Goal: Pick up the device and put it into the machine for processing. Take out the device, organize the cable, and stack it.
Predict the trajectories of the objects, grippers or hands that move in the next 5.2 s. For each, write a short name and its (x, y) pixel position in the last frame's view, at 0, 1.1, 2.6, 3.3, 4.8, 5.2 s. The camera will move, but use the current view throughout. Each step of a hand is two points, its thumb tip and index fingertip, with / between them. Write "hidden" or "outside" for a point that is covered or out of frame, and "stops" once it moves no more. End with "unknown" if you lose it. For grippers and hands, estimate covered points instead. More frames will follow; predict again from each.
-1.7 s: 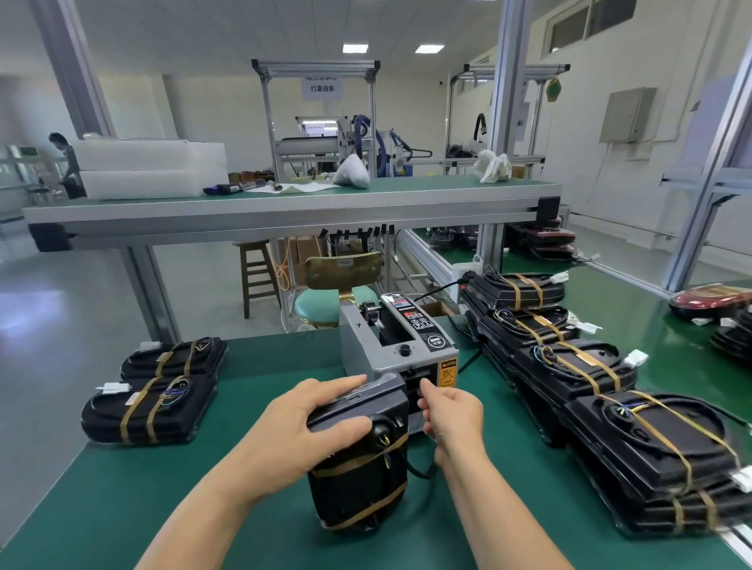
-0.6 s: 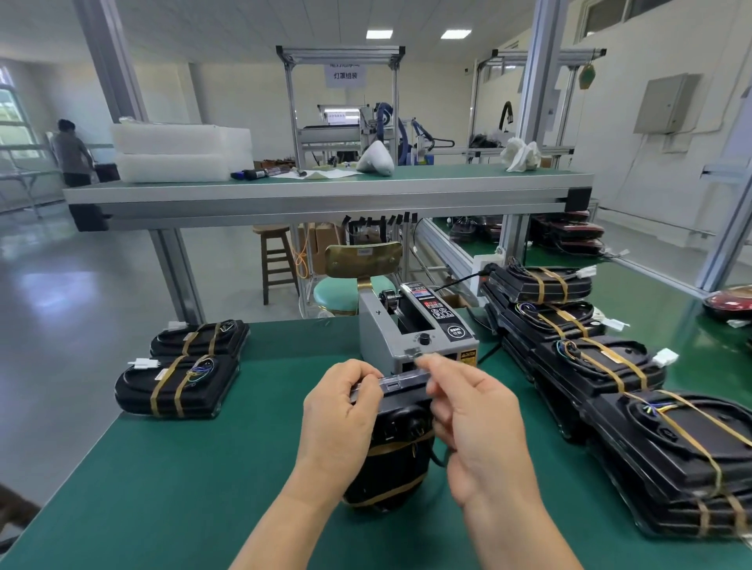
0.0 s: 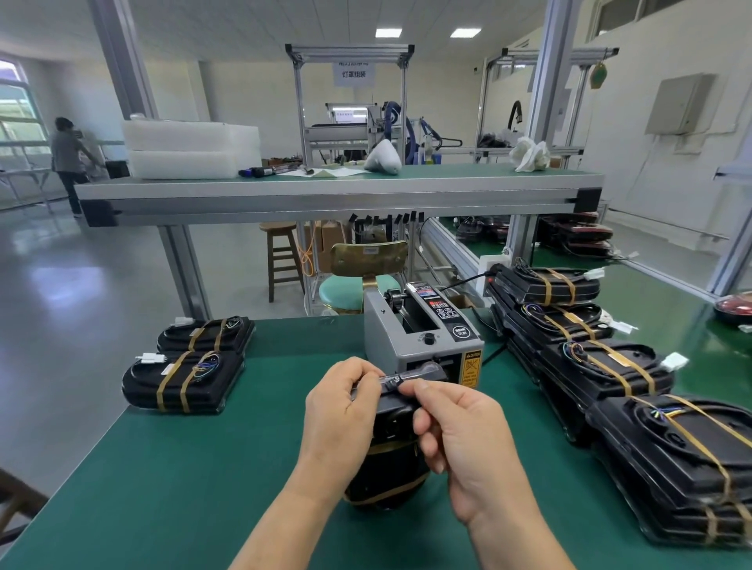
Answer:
black lamp unit with rubber bands and cable: (391, 440) (386, 440) (364, 458) (390, 452) (381, 454) (401, 451)
left hand: (369, 374)/(384, 389) (391, 374)/(373, 387) (322, 430)/(323, 401) (348, 423)/(364, 412) (344, 412)/(364, 408) (356, 411)/(362, 410)
right hand: (412, 386)/(397, 394) (430, 377)/(422, 368) (438, 377)/(431, 381) (374, 413)/(365, 413) (407, 404)/(393, 398) (450, 400)/(440, 392)

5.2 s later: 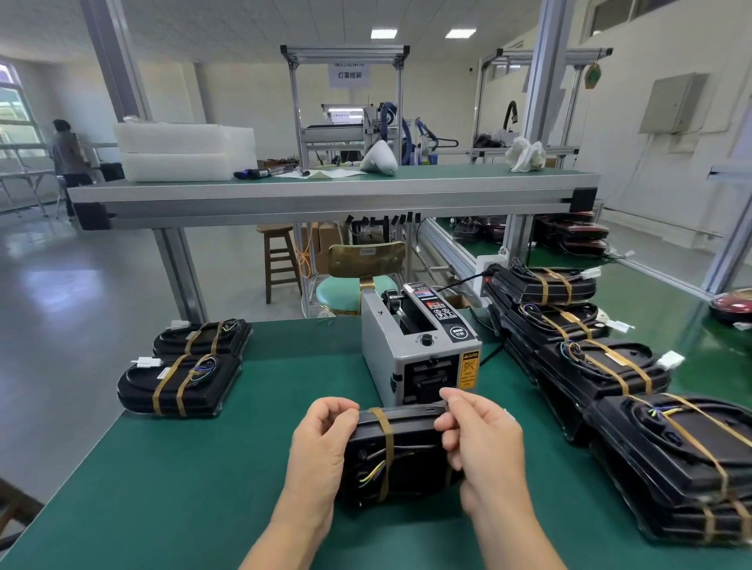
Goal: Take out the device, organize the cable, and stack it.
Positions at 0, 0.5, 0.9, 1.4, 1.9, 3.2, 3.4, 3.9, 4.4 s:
black lamp unit with rubber bands and cable: (399, 454) (410, 453) (416, 451) (422, 450) (429, 454) stops
left hand: (354, 414)/(360, 413) (381, 409)/(374, 409) (401, 416)/(391, 414) (414, 414)/(425, 412) (414, 417)/(422, 420) (412, 423)/(430, 399) (412, 421)/(430, 401) (416, 418)/(423, 401) (419, 419)/(428, 418)
right hand: (448, 402)/(438, 393) (445, 379)/(443, 383) (438, 377)/(438, 384) (447, 379)/(448, 386) (434, 407)/(442, 427) (432, 407)/(432, 423) (433, 409)/(434, 426) (435, 408)/(436, 429) (439, 406)/(443, 427)

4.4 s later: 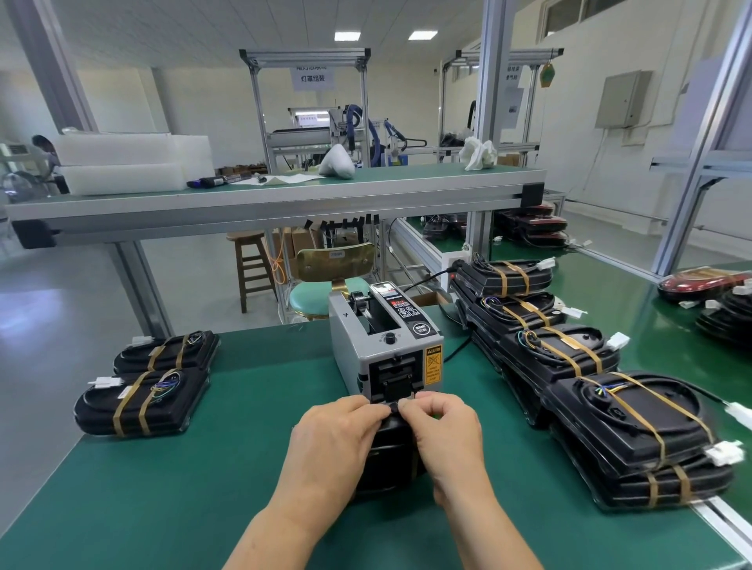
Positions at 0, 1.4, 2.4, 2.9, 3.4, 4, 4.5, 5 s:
black lamp unit with rubber bands and cable: (389, 451) (386, 443) (341, 433) (339, 442) (340, 429) (347, 427) stops
left hand: (380, 417)/(390, 415) (418, 454)/(400, 378) (327, 430)/(357, 375) (325, 432)/(334, 374) (337, 450)/(333, 399) (344, 450)/(347, 398) stops
right hand: (402, 403)/(406, 423) (428, 398)/(416, 392) (401, 378)/(392, 383) (358, 370)/(351, 376) (360, 395)/(354, 401) (363, 397)/(355, 408) (361, 398)/(352, 407) (376, 393)/(367, 405)

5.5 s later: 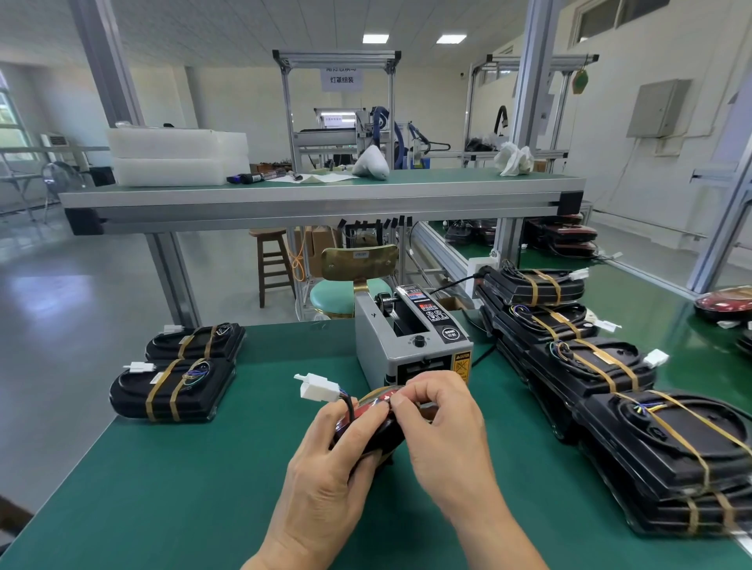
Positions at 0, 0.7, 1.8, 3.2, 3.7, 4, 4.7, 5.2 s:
black lamp unit with rubber bands and cable: (376, 430) (379, 429) (379, 429) (341, 433) (357, 440) (370, 445) (369, 464) (364, 468)
left hand: (371, 454)/(385, 402) (379, 454)/(381, 404) (374, 455)/(387, 400) (327, 440)/(322, 387) (328, 458)/(332, 403) (354, 469)/(342, 411) (339, 500)/(340, 446) (341, 495)/(344, 435)
right hand: (394, 396)/(393, 408) (396, 392)/(394, 407) (392, 395)/(392, 399) (435, 381)/(430, 381) (436, 376)/(431, 378) (409, 368)/(409, 374) (376, 430)/(362, 429) (367, 438)/(354, 443)

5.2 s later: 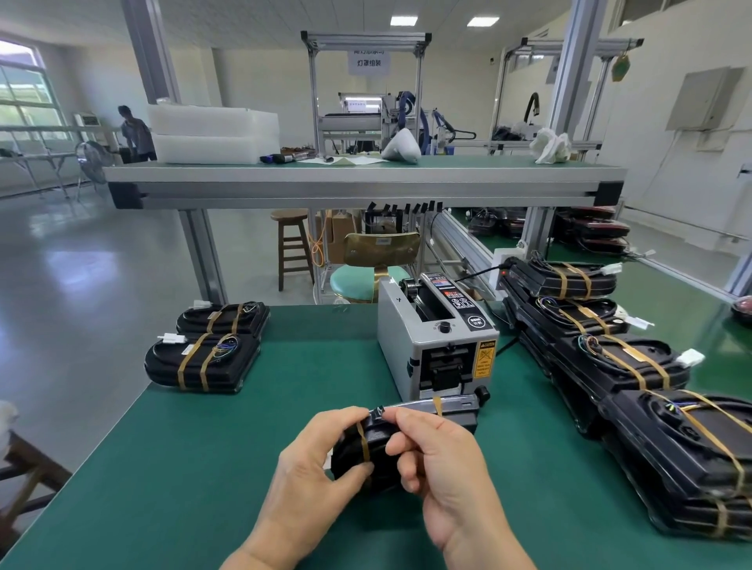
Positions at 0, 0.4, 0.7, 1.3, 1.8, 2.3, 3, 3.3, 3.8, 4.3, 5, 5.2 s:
black lamp unit with rubber bands and cable: (388, 444) (387, 442) (389, 440) (406, 442) (409, 438) (409, 437) (427, 439) (429, 440) (429, 438) (432, 439) (423, 436) (415, 434)
left hand: (365, 469)/(371, 411) (365, 467)/(373, 409) (364, 469)/(375, 415) (368, 468)/(382, 415) (372, 462)/(402, 407) (398, 456)/(402, 409) (425, 424)/(445, 377) (424, 426)/(444, 377) (426, 425)/(446, 373) (428, 422)/(454, 375) (426, 427)/(416, 389) (418, 422)/(412, 378)
right hand: (392, 416)/(380, 420) (391, 420)/(379, 421) (391, 419)/(377, 422) (489, 377)/(478, 368) (455, 372)/(450, 370) (453, 363)/(453, 368) (467, 392)/(461, 393) (463, 398)/(456, 399) (465, 401)/(454, 401) (476, 402)/(464, 398) (466, 378)/(455, 385) (466, 376)/(447, 386)

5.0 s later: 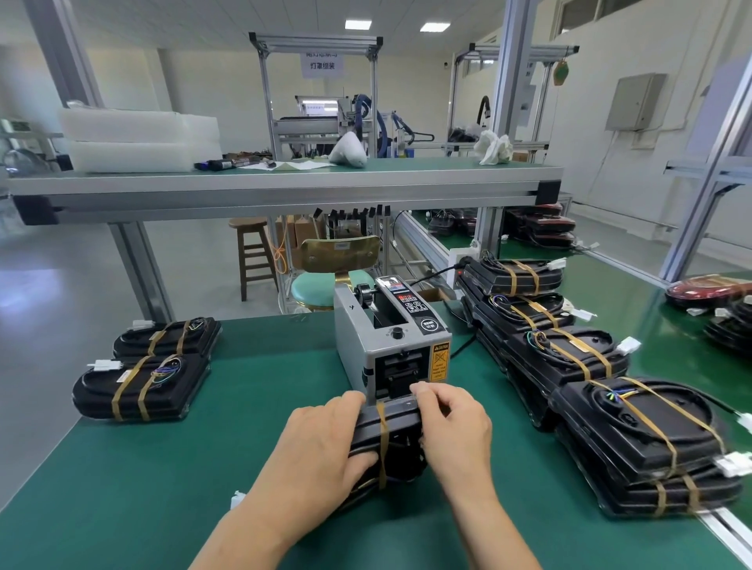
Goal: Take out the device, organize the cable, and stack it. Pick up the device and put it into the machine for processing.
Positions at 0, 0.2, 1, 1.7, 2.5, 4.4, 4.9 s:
black lamp unit with rubber bands and cable: (376, 450) (368, 448) (229, 430) (117, 452) (83, 458) (186, 405) (186, 405)
black lamp unit with rubber bands and cable: (639, 425) (639, 425) hidden hidden hidden hidden (463, 372)
left hand: (378, 441)/(367, 402) (370, 436)/(363, 389) (188, 421)/(174, 402) (67, 418)/(69, 416) (188, 419)/(168, 400) unknown
right hand: (419, 385)/(407, 394) (418, 383)/(400, 395) (247, 408)/(291, 393) (124, 479)/(159, 449) (250, 425)/(274, 412) unknown

